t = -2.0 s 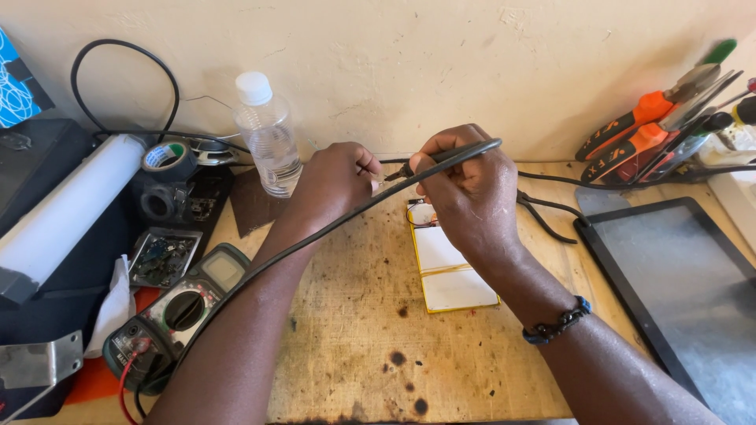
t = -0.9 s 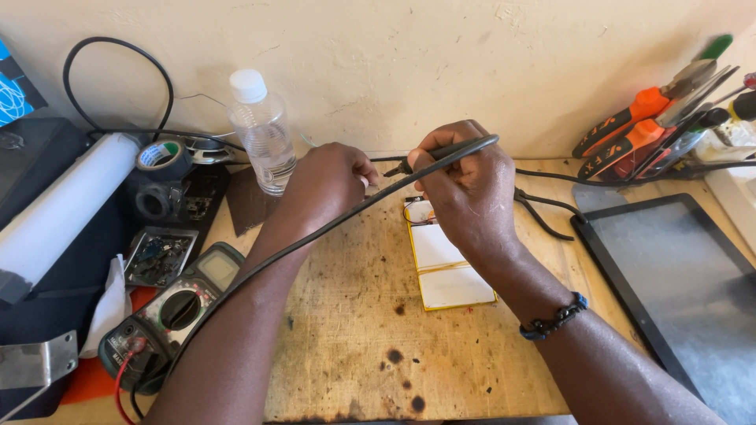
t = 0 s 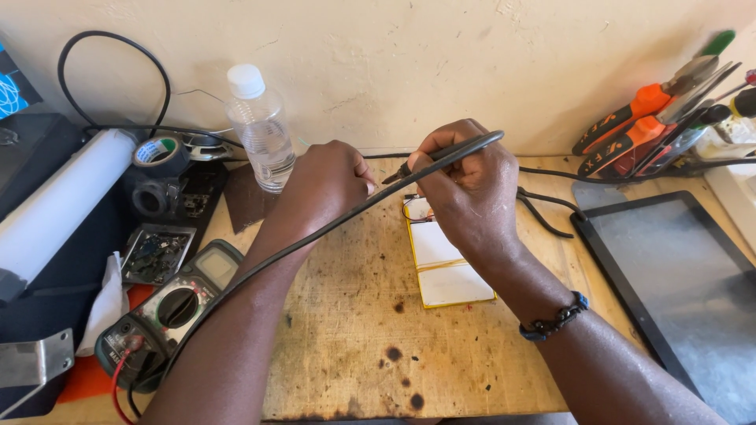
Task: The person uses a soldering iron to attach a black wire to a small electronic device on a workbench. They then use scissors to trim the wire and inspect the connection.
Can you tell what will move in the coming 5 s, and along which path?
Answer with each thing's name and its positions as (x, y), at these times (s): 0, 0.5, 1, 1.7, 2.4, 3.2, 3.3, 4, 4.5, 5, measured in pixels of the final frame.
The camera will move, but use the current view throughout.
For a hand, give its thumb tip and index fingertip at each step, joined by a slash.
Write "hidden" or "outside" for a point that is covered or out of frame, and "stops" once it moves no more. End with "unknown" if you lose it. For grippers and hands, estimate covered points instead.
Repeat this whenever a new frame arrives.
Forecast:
black soldering iron: (441, 155) (438, 156) (436, 156) (435, 157) (436, 158) (441, 157) (442, 156) (444, 155) (442, 154) (459, 148)
thin pale orange wire: hidden hidden hidden hidden hidden hidden hidden (374, 184) (355, 191) (355, 207)
left hand: (360, 183)/(373, 192) (358, 181)/(372, 191) (356, 185)/(374, 196) (355, 180)/(372, 194) (360, 179)/(371, 190) (361, 185)/(373, 189) (361, 183)/(373, 188) (365, 184)/(370, 189) (339, 191)/(347, 186) (371, 176)/(382, 177)
right hand: (416, 158)/(419, 159) (412, 160)/(415, 162) (412, 160)/(414, 162) (410, 163)/(415, 164) (411, 162)/(415, 162) (417, 158)/(419, 159) (421, 153)/(422, 153) (422, 152)/(424, 152) (422, 149)/(422, 151) (439, 143)/(438, 143)

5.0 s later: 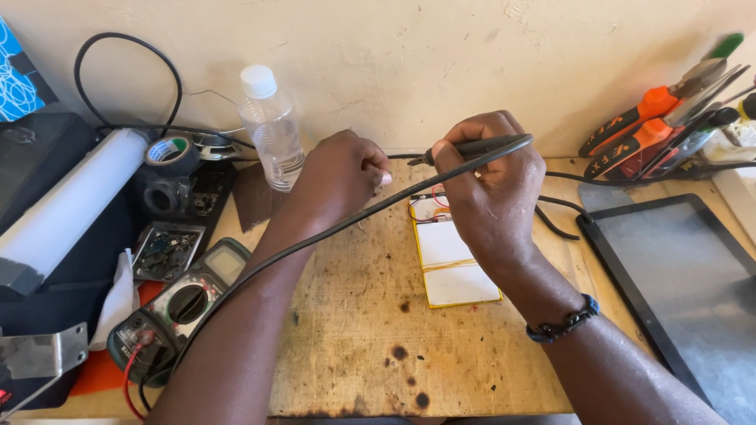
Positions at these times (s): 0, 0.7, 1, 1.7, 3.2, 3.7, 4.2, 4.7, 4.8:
black soldering iron: (467, 149) (462, 152) (454, 155) (450, 156) (439, 160) (440, 159) (439, 159) (446, 156) (449, 155)
thin pale orange wire: (361, 207) (360, 228) (367, 222) hidden (368, 220) (367, 217) (368, 217) (382, 182) (382, 181)
left hand: (378, 176)/(388, 177) (374, 177)/(377, 187) (370, 190)/(370, 200) (366, 179)/(370, 195) (372, 180)/(371, 191) (372, 182)/(371, 191) (367, 178)/(367, 187) (364, 180)/(371, 195) (364, 178)/(372, 193)
right hand: (446, 143)/(445, 144) (441, 147)/(442, 147) (432, 154)/(432, 154) (426, 157)/(427, 158) (417, 160)/(422, 161) (418, 159)/(422, 161) (418, 160)/(420, 162) (426, 152)/(426, 152) (427, 150)/(428, 151)

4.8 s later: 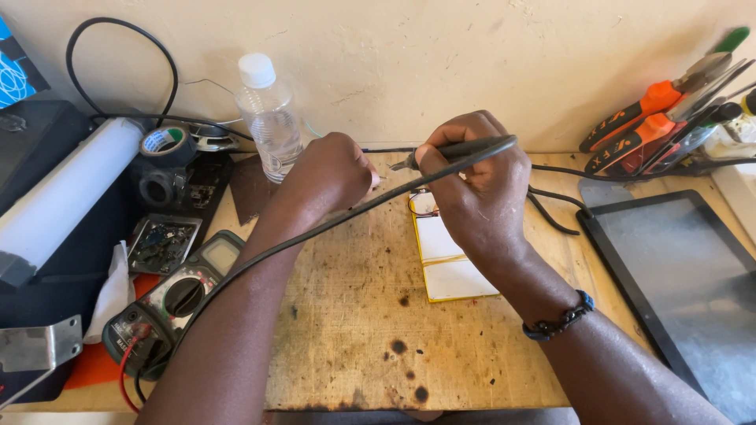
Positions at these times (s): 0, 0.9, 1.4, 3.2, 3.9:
black soldering iron: (451, 151) (460, 137) (463, 126) (78, 256) (78, 256)
thin pale orange wire: (382, 177) hidden hidden hidden (371, 230)
left hand: (363, 174)/(371, 189) (360, 172)/(363, 184) (370, 176)/(354, 181) (345, 157)/(293, 151) (378, 167)/(388, 161)
right hand: (428, 146)/(429, 147) (440, 131)/(438, 138) (437, 125)/(443, 130) (352, 159)/(360, 139) (475, 205)/(484, 206)

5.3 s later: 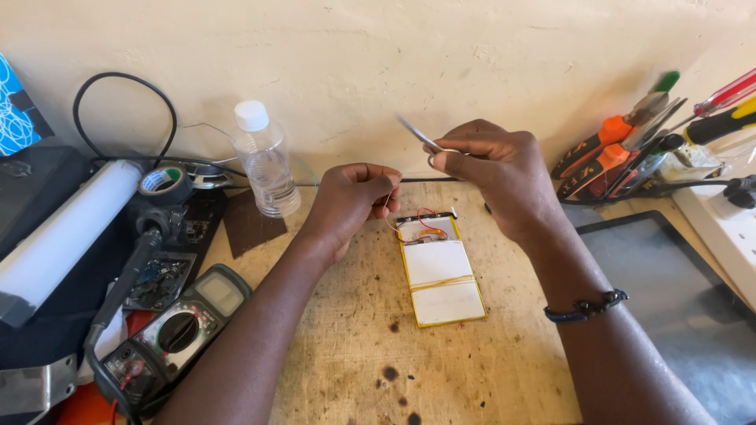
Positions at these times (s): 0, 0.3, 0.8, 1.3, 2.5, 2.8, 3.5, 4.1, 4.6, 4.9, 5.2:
small steel scissors: (428, 142) (427, 140) (399, 147) (428, 144) (419, 200) (417, 199) (418, 202) (425, 188) (424, 190) (412, 182) (428, 165)
thin pale orange wire: (387, 210) (386, 208) (380, 204) (381, 203) (381, 205) (382, 207) (382, 210) (382, 201) (372, 189) (366, 192) (397, 185)
left hand: (392, 182)/(402, 180) (393, 182)/(401, 179) (390, 174)/(396, 172) (391, 169)/(397, 165) (392, 169)/(396, 165) (394, 172)/(398, 169) (396, 176)/(400, 172) (388, 167)/(394, 164) (372, 147)/(380, 141) (380, 140)/(390, 141) (375, 144)/(391, 180)
right hand: (430, 161)/(431, 141) (434, 157)/(428, 135) (441, 164)/(420, 150) (445, 174)/(433, 146) (418, 232)/(404, 194) (418, 231)/(402, 192) (421, 225)/(404, 196) (427, 213)/(414, 190) (429, 213)/(407, 188) (414, 205)/(395, 180) (426, 205)/(413, 170)

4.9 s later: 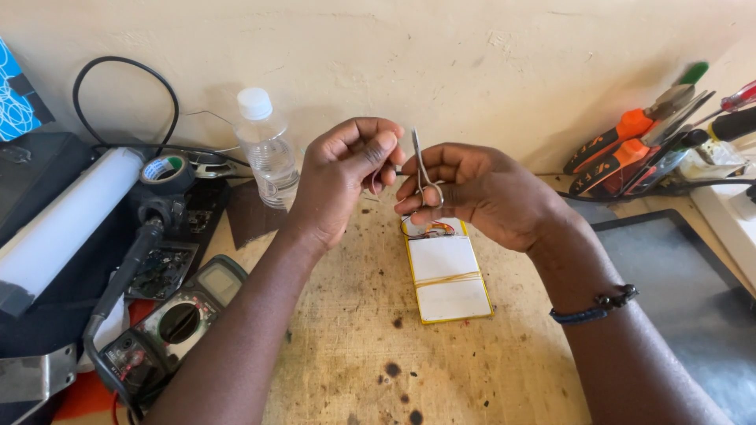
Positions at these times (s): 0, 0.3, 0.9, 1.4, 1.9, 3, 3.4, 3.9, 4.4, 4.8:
small steel scissors: (422, 174) (439, 155) (421, 179) (442, 150) (429, 147) (439, 189) (436, 193) stops
thin pale orange wire: (373, 183) (405, 177) (371, 184) (372, 203) (374, 209) (378, 196) (376, 193) stops
left hand: (389, 129)/(399, 130) (384, 133)/(399, 171) (404, 170)/(412, 161) (402, 167)/(400, 149) (414, 179)/(407, 156) (399, 172)/(408, 175) (400, 166)/(407, 169) (397, 168)/(409, 171) (397, 169)/(401, 177) (398, 169)/(405, 176)
right hand: (422, 197)/(403, 171) (436, 198)/(423, 161) (420, 209)/(401, 181) (438, 183)/(428, 151) (417, 179)/(417, 147) (451, 219)/(423, 187) (451, 221)/(420, 197) (443, 219)/(415, 195) (450, 223)/(413, 195) (451, 222)/(419, 200)

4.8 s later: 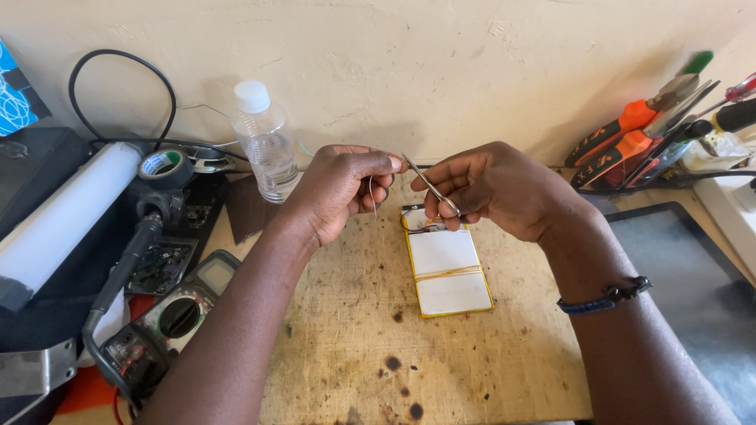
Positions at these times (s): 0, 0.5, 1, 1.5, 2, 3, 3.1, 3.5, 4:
small steel scissors: (432, 189) (485, 192) (473, 191) (471, 188) (474, 179) (435, 180) stops
thin pale orange wire: (371, 190) (360, 178) (380, 192) (401, 206) (384, 214) stops
left hand: (398, 164)/(404, 170) (388, 144)/(394, 143) (370, 119)/(374, 123) (406, 189)/(406, 205) (346, 185)/(352, 186) (394, 154)/(397, 152) (394, 155)/(397, 153) (400, 156)/(400, 155) (405, 166)/(403, 168)
right hand: (451, 217)/(419, 195) (500, 208)/(477, 189) (491, 196)/(482, 196) (490, 190)/(477, 195) (495, 181)/(477, 180) (439, 212)/(427, 172) stops

